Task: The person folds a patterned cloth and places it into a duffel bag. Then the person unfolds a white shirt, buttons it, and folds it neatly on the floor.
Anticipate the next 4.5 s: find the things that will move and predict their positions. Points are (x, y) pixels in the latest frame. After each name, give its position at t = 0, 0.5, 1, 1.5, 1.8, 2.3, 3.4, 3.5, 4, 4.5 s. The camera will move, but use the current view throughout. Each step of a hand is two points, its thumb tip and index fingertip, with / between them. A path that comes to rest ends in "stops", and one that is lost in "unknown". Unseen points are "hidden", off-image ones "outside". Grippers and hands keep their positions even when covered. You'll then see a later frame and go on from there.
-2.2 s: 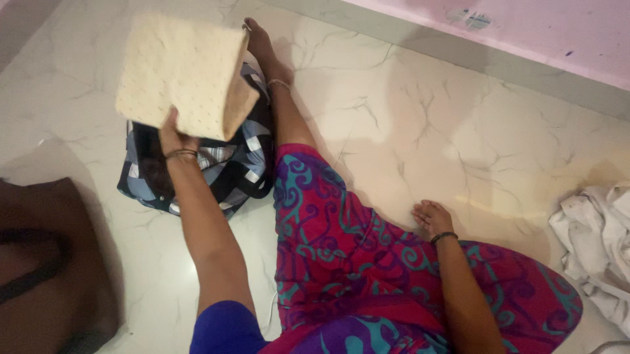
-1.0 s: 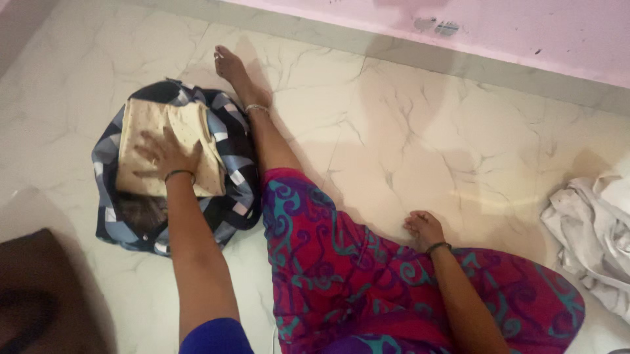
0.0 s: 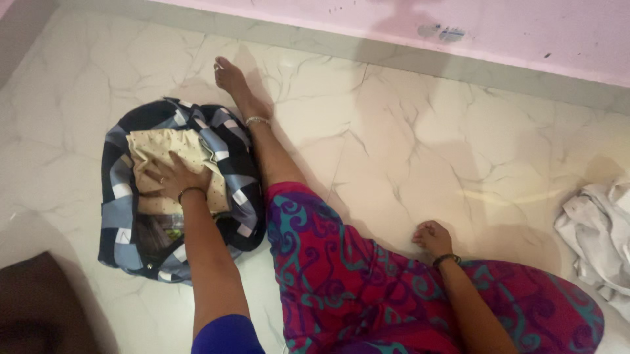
folded cream dotted cloth: (177, 171) (182, 213) (182, 213) (182, 213) (182, 213) (182, 213) (168, 199) (173, 198) stops
black, grey and white patterned duffel bag: (182, 189) (183, 189) (187, 190) (190, 225) (187, 222) (182, 222) (181, 215) (184, 215) (173, 213) (178, 218)
left hand: (209, 164)/(170, 150) (239, 208)/(221, 208) (232, 233)/(215, 229) (207, 289)/(198, 280) (203, 261)/(209, 271) (221, 224)/(218, 229) (209, 189)/(195, 177) (217, 190)/(203, 174) (146, 159)/(132, 144) (212, 173)/(196, 152)
right hand: (420, 224)/(417, 226) (416, 223)/(414, 222) (414, 222)/(414, 222) (411, 221)/(412, 222) (410, 222)/(411, 222) (380, 209)/(378, 209) (221, 212)/(211, 208) (223, 216)/(216, 213) (247, 225)/(230, 216) (300, 237)/(288, 232)

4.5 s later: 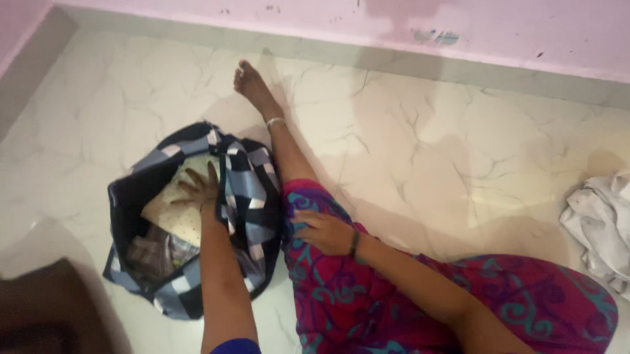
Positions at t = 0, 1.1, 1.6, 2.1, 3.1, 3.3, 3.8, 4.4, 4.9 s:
white button-up shirt: (600, 228) (600, 228) (614, 245) (503, 215) (445, 200) (433, 206) (442, 184) (444, 192) (425, 191)
left hand: (222, 182)/(207, 163) (207, 219)/(183, 205) (304, 233)/(309, 225) (382, 229)/(382, 225) (332, 179)/(344, 171) (339, 182)/(353, 175) (335, 195)/(355, 174) (349, 211)/(351, 178) (345, 224)/(342, 184)
right hand: (309, 240)/(298, 236) (542, 197)/(568, 178) (548, 211)/(555, 210) (519, 188)/(520, 180) (557, 189)/(575, 176) (482, 223)/(487, 195) (574, 192)/(578, 187) (509, 184)/(512, 175) (530, 192)/(524, 187)

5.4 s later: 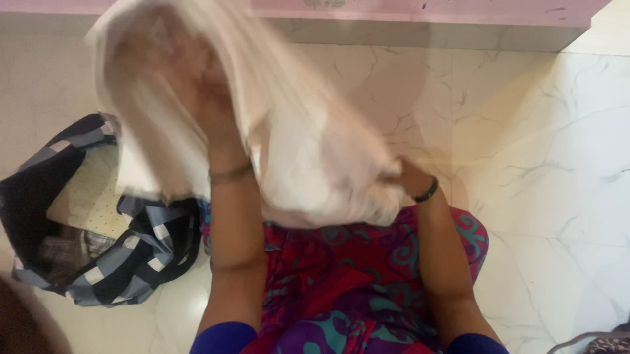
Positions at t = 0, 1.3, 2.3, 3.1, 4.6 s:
white button-up shirt: (271, 128) (350, 128) (349, 126) (349, 139) (320, 106)
left hand: (256, 39)/(248, 21) (281, 161)/(280, 162) (315, 211)/(316, 191) (276, 208)/(274, 206) (302, 191)/(304, 181)
right hand: (381, 173)/(381, 153) (377, 170)/(377, 158) (347, 173)/(361, 156) (368, 161)/(367, 149) outside

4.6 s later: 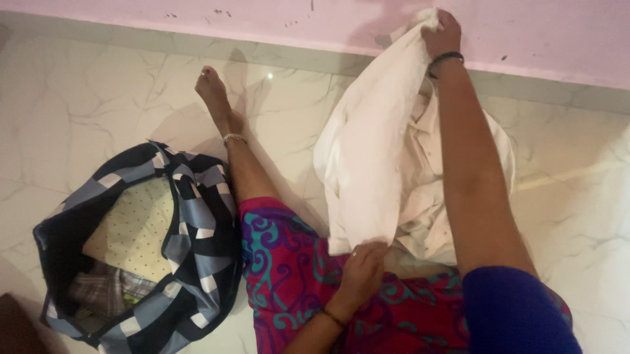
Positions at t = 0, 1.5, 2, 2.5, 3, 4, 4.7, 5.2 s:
white button-up shirt: (404, 162) (440, 184) (446, 183) (440, 177) (443, 181) (445, 190) (440, 183) (445, 187)
left hand: (380, 260)/(384, 250) (342, 236)/(328, 225) (377, 250)/(377, 235) (382, 251)/(374, 242) (364, 240)/(365, 230) (390, 243)/(387, 240) (390, 263)/(391, 243) (389, 248)/(386, 246)
right hand: (420, 25)/(437, 2) (511, 217)/(531, 214) (508, 220)/(516, 213) (450, 254)/(447, 243) (473, 226)/(477, 216) (451, 230)/(458, 224) (443, 244)/(447, 228) (461, 227)/(463, 219)

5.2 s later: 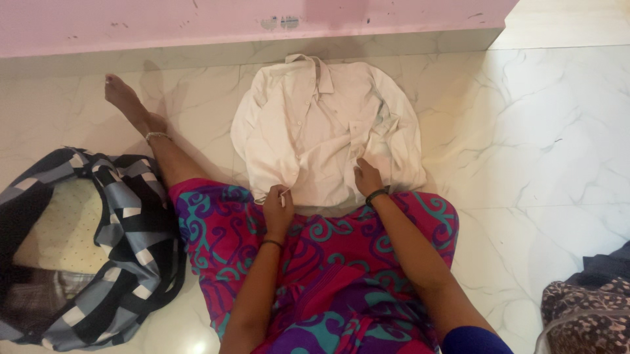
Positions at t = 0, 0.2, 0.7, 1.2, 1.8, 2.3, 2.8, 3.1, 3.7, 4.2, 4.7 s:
left hand: (288, 190)/(286, 189) (291, 192)/(288, 189) (277, 189)/(272, 181) (274, 188)/(274, 180) (300, 227)/(303, 224) (304, 188)/(307, 181) (307, 182)/(304, 180) (323, 171)/(322, 171) (326, 179)/(324, 179) stops
right hand: (355, 168)/(357, 162) (354, 168)/(357, 163) (354, 161)/(356, 160) (373, 157)/(375, 140) (346, 213)/(346, 211) (335, 179)/(338, 180) (366, 162)/(371, 154) (356, 166)/(364, 157) (331, 177)/(333, 170) stops

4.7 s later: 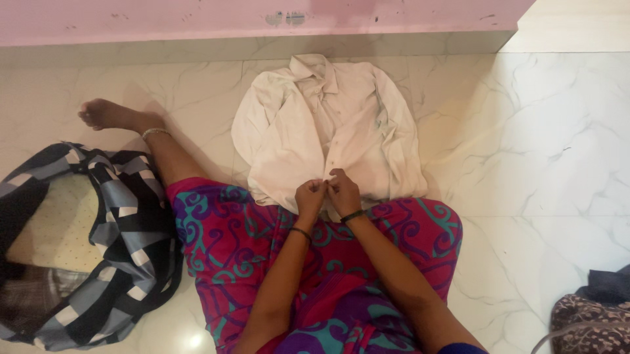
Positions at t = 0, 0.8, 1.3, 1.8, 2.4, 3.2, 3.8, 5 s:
left hand: (326, 181)/(324, 183) (314, 206)/(305, 188) (315, 218)/(306, 220) (298, 194)/(297, 195) (303, 180)/(300, 175) (310, 155)/(303, 157) (321, 188)/(318, 181) (321, 185)/(320, 185)
right hand: (328, 183)/(331, 174) (336, 202)/(339, 189) (345, 210)/(347, 210) (322, 189)/(326, 185) (336, 188)/(335, 186) (337, 192)/(341, 190) (332, 182)/(338, 183) (325, 186)/(325, 187)

